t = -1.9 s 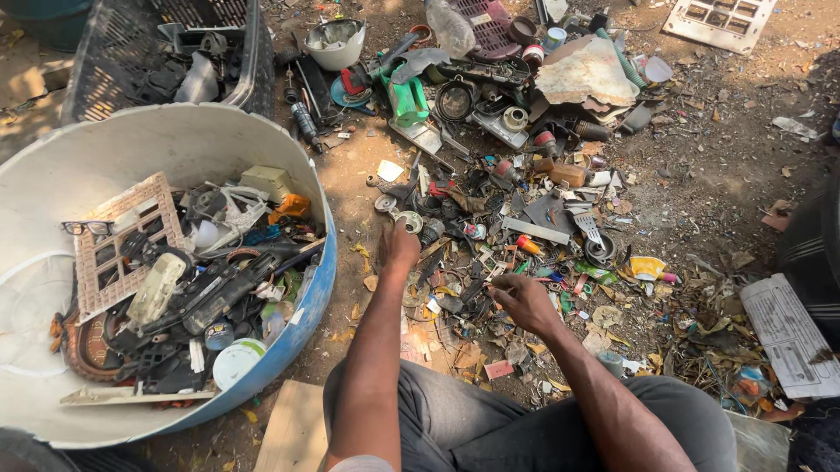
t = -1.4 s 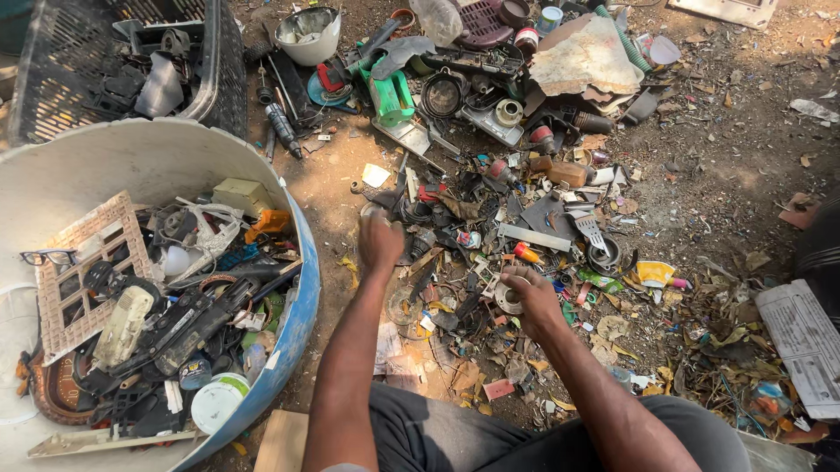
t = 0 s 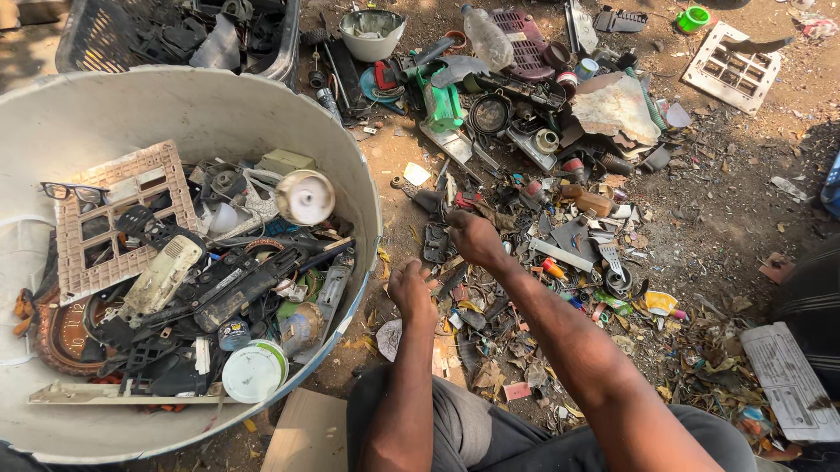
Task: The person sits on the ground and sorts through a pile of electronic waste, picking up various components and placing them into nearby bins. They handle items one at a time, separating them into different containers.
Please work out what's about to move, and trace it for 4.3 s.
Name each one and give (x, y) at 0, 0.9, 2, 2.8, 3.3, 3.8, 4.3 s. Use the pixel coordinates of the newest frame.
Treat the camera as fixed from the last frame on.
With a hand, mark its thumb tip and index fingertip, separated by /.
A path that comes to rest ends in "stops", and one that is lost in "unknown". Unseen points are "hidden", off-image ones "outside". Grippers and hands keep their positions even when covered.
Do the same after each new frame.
dark plastic mechanism block: (436, 243) (430, 243) (452, 255) (396, 246) (346, 238) stops
left hand: (418, 262)/(414, 258) (414, 260)/(404, 259) (464, 256)/(456, 266) (415, 283)/(393, 267) (455, 299)/(445, 293) (488, 308)/(487, 307) (445, 264)/(456, 267)
right hand: (450, 228)/(446, 212) (427, 257)/(442, 239) (528, 256)/(518, 257) (578, 317)/(582, 297) (503, 308)/(494, 298) (556, 298)/(554, 299) (533, 298)/(533, 299)

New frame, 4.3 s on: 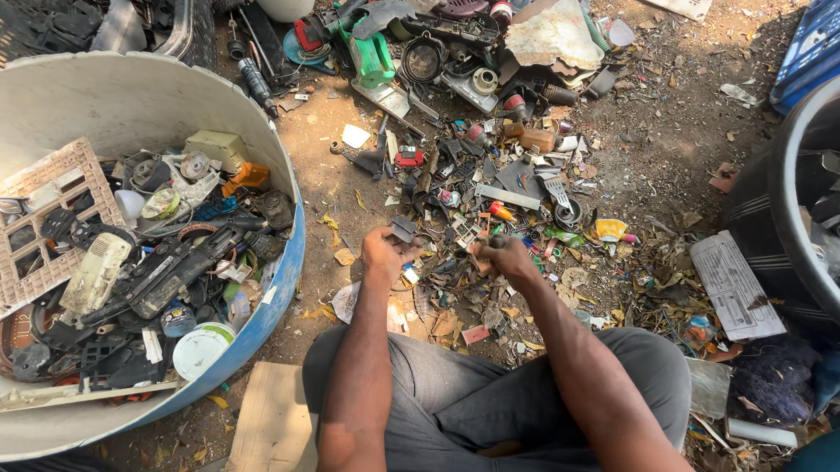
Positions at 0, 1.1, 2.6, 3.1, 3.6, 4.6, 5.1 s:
small white plastic frame: (465, 237) (449, 247) (238, 254) stops
copper-coloured ring: hidden hidden hidden (398, 234) (383, 255) (381, 242) (388, 242)
left hand: (388, 228)/(399, 229) (425, 235)/(429, 229) (422, 249)/(397, 237) (388, 234)/(384, 222) (365, 243)/(372, 244) (364, 225)/(367, 231) (373, 227)/(374, 230)
right hand: (479, 249)/(481, 251) (464, 250)/(464, 234) (488, 238)/(482, 227) (460, 251)/(455, 244) (408, 248)/(409, 253) (424, 270)/(425, 275) (403, 285)/(413, 271)

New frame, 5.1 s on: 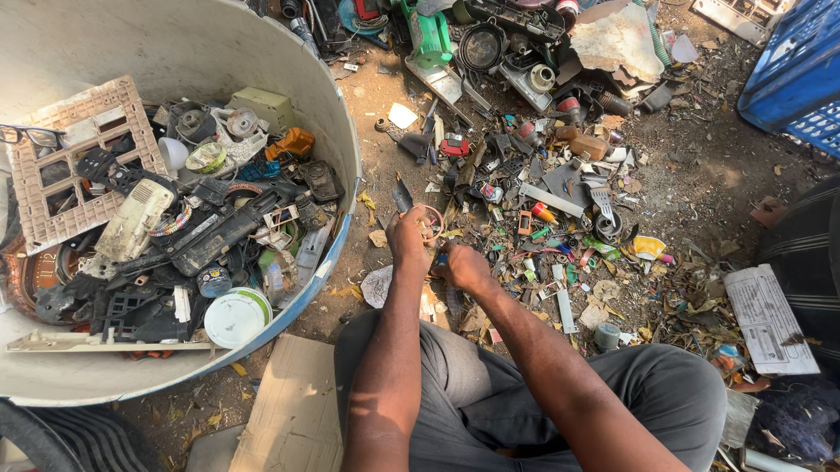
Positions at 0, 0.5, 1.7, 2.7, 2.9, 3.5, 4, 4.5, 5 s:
copper-coloured ring: (425, 224) hidden (178, 197) stops
left hand: (419, 207)/(419, 210) (473, 236)/(470, 246) (482, 267)/(479, 269) (491, 225)/(486, 226) (463, 204)/(463, 201) (459, 239)/(450, 235) (476, 227)/(470, 228) (471, 204)/(492, 222) (472, 209)/(499, 226)
right hand: (436, 269)/(446, 257) (485, 250)/(477, 255) (543, 234)/(540, 238) (556, 222)/(561, 221) (544, 225)/(540, 216) (511, 235)/(512, 232) (519, 239)/(524, 238) (533, 218)/(527, 226) (516, 218)/(509, 207)

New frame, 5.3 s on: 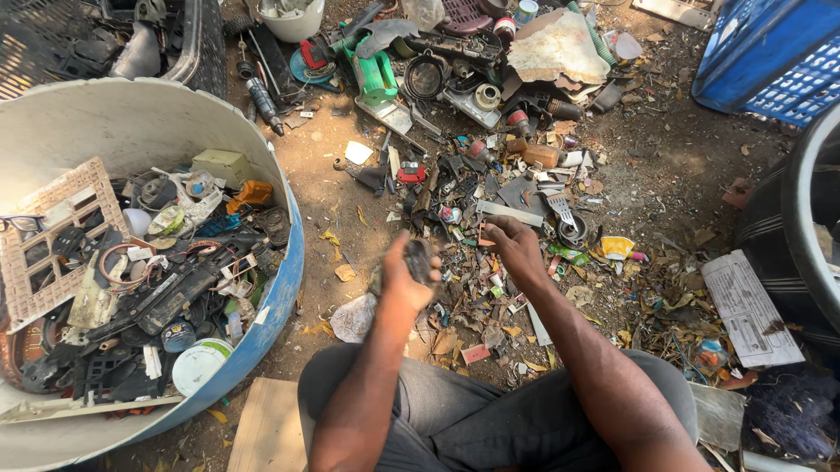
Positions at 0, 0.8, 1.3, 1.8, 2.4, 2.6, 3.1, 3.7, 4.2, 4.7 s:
long grey plastic bar: (509, 214) (509, 214) (509, 214) (509, 214) (509, 214) (509, 214) (509, 214) (493, 206) (424, 258) (435, 253)
dark grey square plate: (520, 195) (520, 195) (520, 195) (520, 195) (520, 195) (520, 195) (520, 195) (520, 195) (522, 180) (470, 233)
left hand: (403, 231)/(419, 242) (422, 256)/(407, 250) (412, 245)/(406, 242) (408, 254)/(417, 262) (390, 230)/(402, 231) (394, 231)/(407, 231) (415, 229)/(423, 230) (450, 241)/(453, 241) (430, 242)/(430, 240) (453, 247)/(452, 243)
right hand: (489, 226)/(486, 218) (499, 247)/(498, 247) (496, 229)/(494, 225) (455, 264)/(460, 250) (484, 238)/(478, 241) (520, 243)/(523, 245) (585, 223)/(581, 220) (525, 220)/(518, 217) (529, 206)/(534, 198) (496, 206)/(491, 210)

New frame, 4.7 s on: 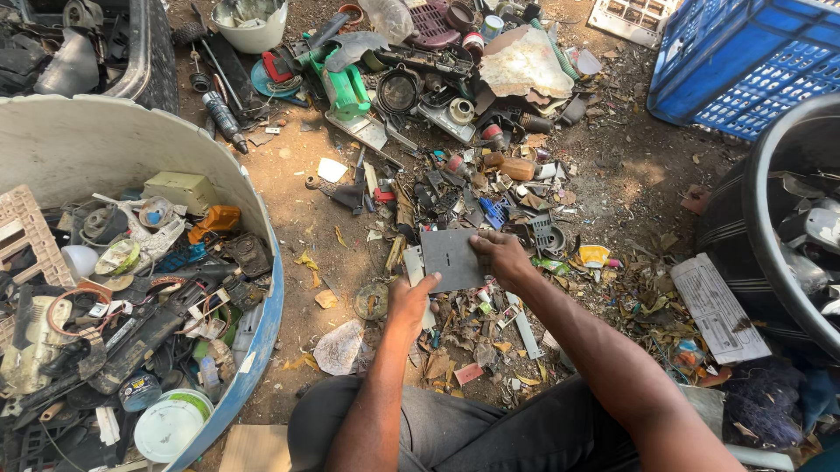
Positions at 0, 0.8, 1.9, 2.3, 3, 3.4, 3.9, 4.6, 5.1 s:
long grey plastic bar: (417, 282) (374, 266) (436, 321) (337, 276) (321, 284) (223, 315) stops
dark grey square plate: (453, 260) (395, 243) (449, 293) (363, 279) (307, 292) hidden hidden hidden hidden
black flat plastic panel: hidden (482, 247) (484, 247) (446, 238) hidden hidden (208, 269) stops
left hand: (437, 276)/(434, 271) (393, 265)/(387, 263) (459, 295)/(456, 287) (368, 273)/(367, 270) (313, 286)/(302, 266) (172, 301)/(69, 266) (420, 295)/(406, 284) (439, 291)/(445, 300) (429, 288)/(441, 301)
right hand: (478, 232)/(472, 235) (490, 257)/(490, 252) (502, 268)/(509, 243) (432, 232)/(416, 197) (509, 320)/(514, 291) (469, 315)/(468, 288) (517, 282)/(520, 270) (471, 297)/(476, 300) (478, 289)/(477, 279)

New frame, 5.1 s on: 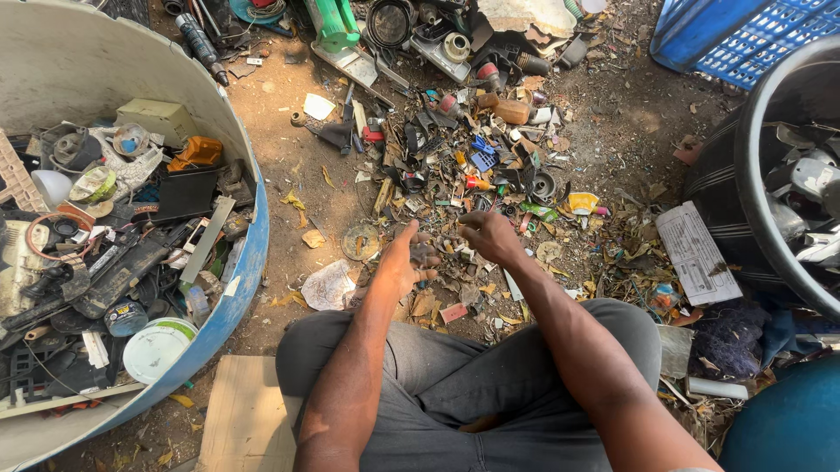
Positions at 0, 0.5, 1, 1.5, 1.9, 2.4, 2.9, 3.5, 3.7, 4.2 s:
pale flat plastic strip: (513, 285) (513, 285) (513, 285) (513, 285) (513, 285) (468, 276) (416, 266) outside stops
left hand: (413, 226)/(425, 239) (419, 231)/(425, 236) (405, 223)/(418, 235) (405, 230)/(408, 231) (415, 224)/(417, 224) (414, 225)/(422, 233) (430, 240)/(429, 236) (410, 251)/(405, 252) (398, 269)/(396, 268) (401, 256)/(405, 244)
right hand: (461, 228)/(460, 219) (465, 227)/(465, 220) (483, 206)/(478, 204) (461, 212)/(463, 216) (644, 221)/(645, 222) (517, 252)/(526, 258) (478, 232)/(485, 220) (419, 292)/(421, 272) (420, 293)/(424, 276) (455, 230)/(450, 226)

